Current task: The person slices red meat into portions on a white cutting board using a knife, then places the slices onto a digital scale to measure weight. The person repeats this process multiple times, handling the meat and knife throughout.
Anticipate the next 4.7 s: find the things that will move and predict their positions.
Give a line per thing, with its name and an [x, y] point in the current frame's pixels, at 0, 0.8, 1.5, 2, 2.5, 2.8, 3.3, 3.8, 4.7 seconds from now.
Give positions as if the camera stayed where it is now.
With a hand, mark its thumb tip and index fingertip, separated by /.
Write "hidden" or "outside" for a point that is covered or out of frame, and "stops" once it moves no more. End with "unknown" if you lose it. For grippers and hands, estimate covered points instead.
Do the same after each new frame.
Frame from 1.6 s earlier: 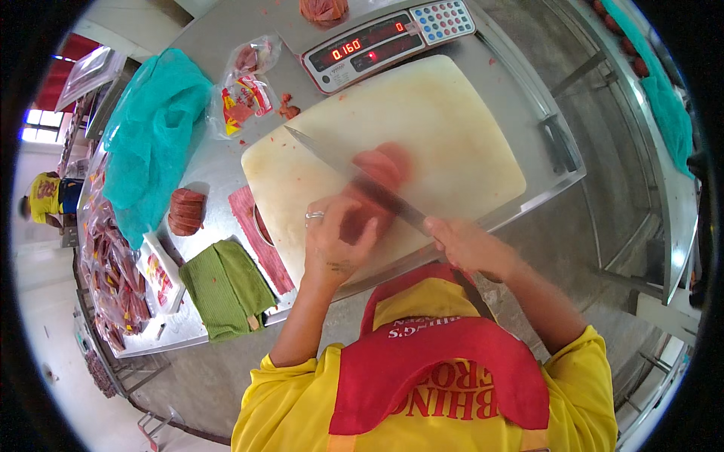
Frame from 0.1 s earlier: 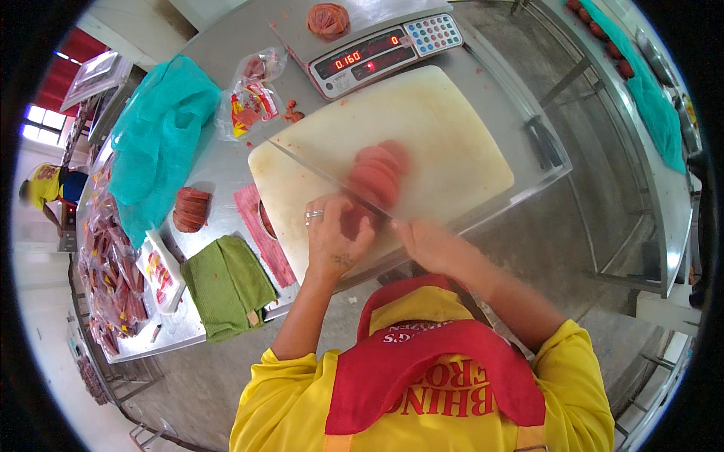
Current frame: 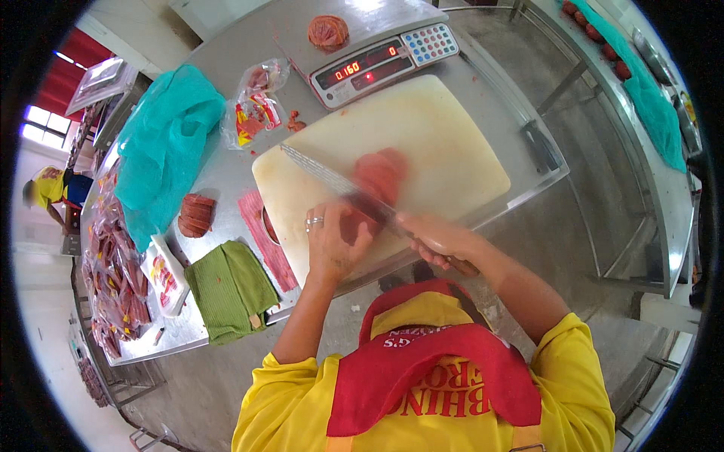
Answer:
large kitchen knife: [373, 206] [435, 150] [435, 150] [435, 150] [435, 150] [435, 150] [435, 150] [435, 150] [441, 161]
stack of red meat slices: [380, 175] [373, 183] [374, 179] [359, 30] [345, 25] stops
left hand: [360, 226]/[348, 211] [337, 198]/[340, 174] [358, 152]/[349, 142] [336, 31]/[303, 23] [358, 31]/[316, 14] [336, 22]/[301, 14] outside [205, 32]/[223, 30] [339, 216]/[326, 201]
right hand: [404, 216]/[422, 251] [381, 184]/[397, 151] [360, 167]/[357, 147] [334, 16]/[339, 11] [333, 16]/[324, 19] [355, 0]/outside outside outside [503, 216]/[509, 201]

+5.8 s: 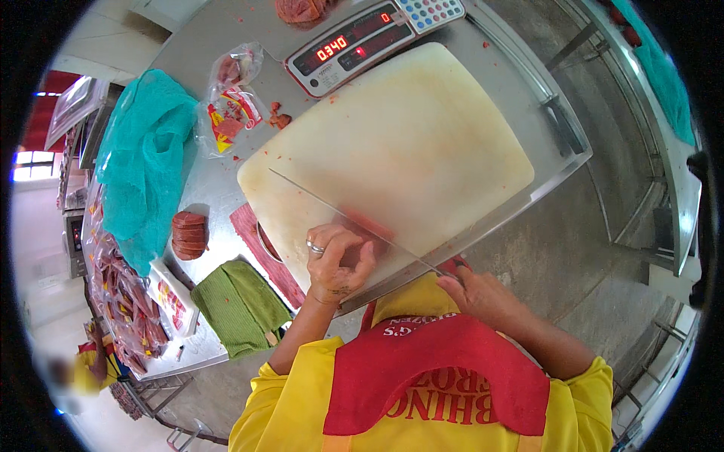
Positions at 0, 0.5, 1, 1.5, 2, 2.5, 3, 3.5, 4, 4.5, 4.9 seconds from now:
large kitchen knife: [373, 234] [434, 155] [417, 141] stops
half-round red meat slice: [369, 224] [365, 197] [410, 142] outside outside outside outside outside [230, 26] [376, 160] [423, 194]
left hand: [363, 243]/[357, 239] [371, 207]/[355, 177] [390, 127]/[390, 109] outside outside outside/[289, 2] outside outside [204, 19]/[185, 24] [370, 158]/[351, 153] [420, 195]/[400, 189]
right hand: [442, 282]/[460, 282] [498, 194]/[518, 191] [423, 158]/[406, 137] outside outside outside outside outside outside outside outside

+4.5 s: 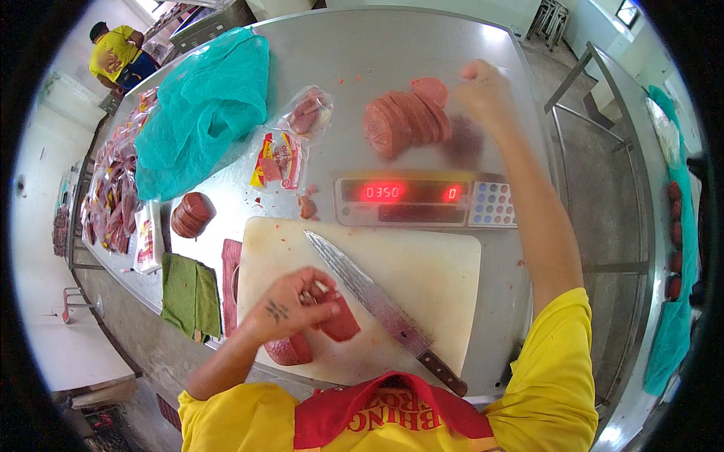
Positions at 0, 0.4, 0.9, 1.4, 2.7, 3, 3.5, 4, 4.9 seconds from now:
large kitchen knife: [385, 311] [385, 311] [385, 311] [385, 311] [385, 311] [385, 311] [392, 304] [399, 298] [342, 383]
red meat chunk: [290, 349] [290, 349] [290, 349] [290, 349] [290, 349] [290, 349] [290, 349] [300, 343] [306, 351]
stack of red meat slices: [414, 120] [414, 120] [414, 120] [414, 120] [212, 175] [230, 170] [225, 165] stops
half-round red meat slice: [337, 318] [358, 352] [402, 303] [400, 290] stops
left hand: [336, 310]/[331, 289] [357, 348]/[350, 331] [400, 302]/[395, 272] [329, 195]/[323, 179] [154, 304]/[157, 295] [160, 313]/[161, 303] [195, 315]/[194, 298] [305, 362]/[286, 326] [311, 357]/[305, 343]
right hand: [461, 85]/[466, 75] [461, 49]/[455, 34] [442, 97]/[430, 87] [462, 93]/[450, 80] [208, 188]/[225, 156] [224, 182]/[234, 148] [241, 242]/[254, 189] [440, 389]/[454, 359] outside/[407, 451]

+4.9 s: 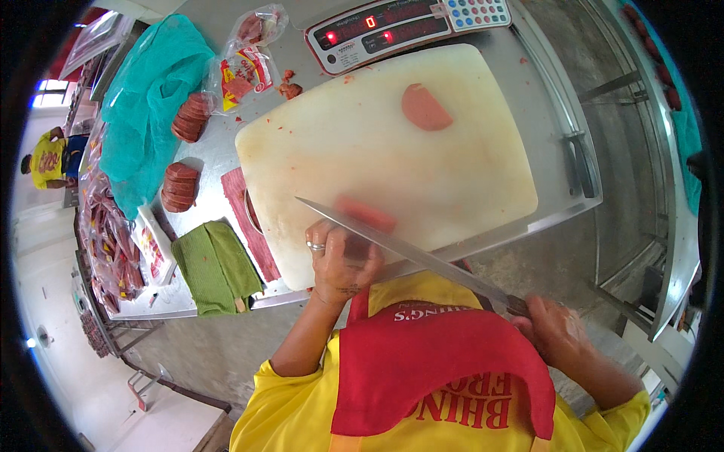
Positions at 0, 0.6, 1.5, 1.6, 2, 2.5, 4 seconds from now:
large kitchen knife: [419, 258] [396, 247] [401, 259] [398, 257] [352, 225] [352, 236] [536, 183]
red meat chunk: [360, 232] [357, 231] [354, 234] [355, 235] [356, 237] [352, 242] [347, 214]
left hand: [370, 244]/[354, 223] [363, 248]/[349, 228] [363, 251]/[347, 234] [364, 251]/[348, 234] [357, 256]/[346, 239] [357, 258]/[348, 242] [361, 255]/[295, 199]
right hand: [506, 324]/[526, 308] [491, 309]/[510, 293] [499, 326]/[520, 313] [488, 321]/[509, 308] [429, 275]/[448, 261] [430, 289]/[451, 281] [563, 246]/[572, 244]

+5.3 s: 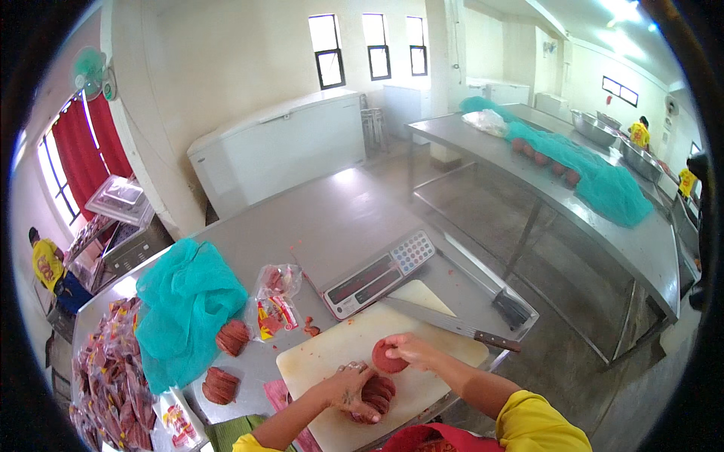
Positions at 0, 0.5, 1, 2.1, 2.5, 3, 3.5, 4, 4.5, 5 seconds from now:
red meat chunk: [372, 398] [365, 405] [369, 405] [345, 243] stops
teal mesh cover: [577, 167] [577, 167] [577, 167] [577, 167] [577, 167] [577, 167] [595, 180] [601, 180] stops
round red meat loaf: hidden hidden hidden hidden hidden hidden [634, 192] [632, 195] [628, 205] [637, 233]
left hand: [375, 418]/[374, 375] [376, 421]/[362, 389] [364, 418]/[341, 375] [431, 338]/[417, 316] [568, 281]/[567, 264] [582, 222]/[582, 213] [597, 206]/[596, 201] [592, 209]/[588, 204] [603, 207]/[599, 206] [640, 236]/[632, 231]
right hand: [385, 355]/[379, 353] [368, 394]/[363, 380] [375, 422]/[363, 383] [515, 271]/[516, 234] [594, 260]/[593, 245] [611, 229]/[615, 219] [612, 165]/[612, 163] [631, 195]/[633, 193] [625, 204]/[629, 200] [638, 227]/[641, 225]

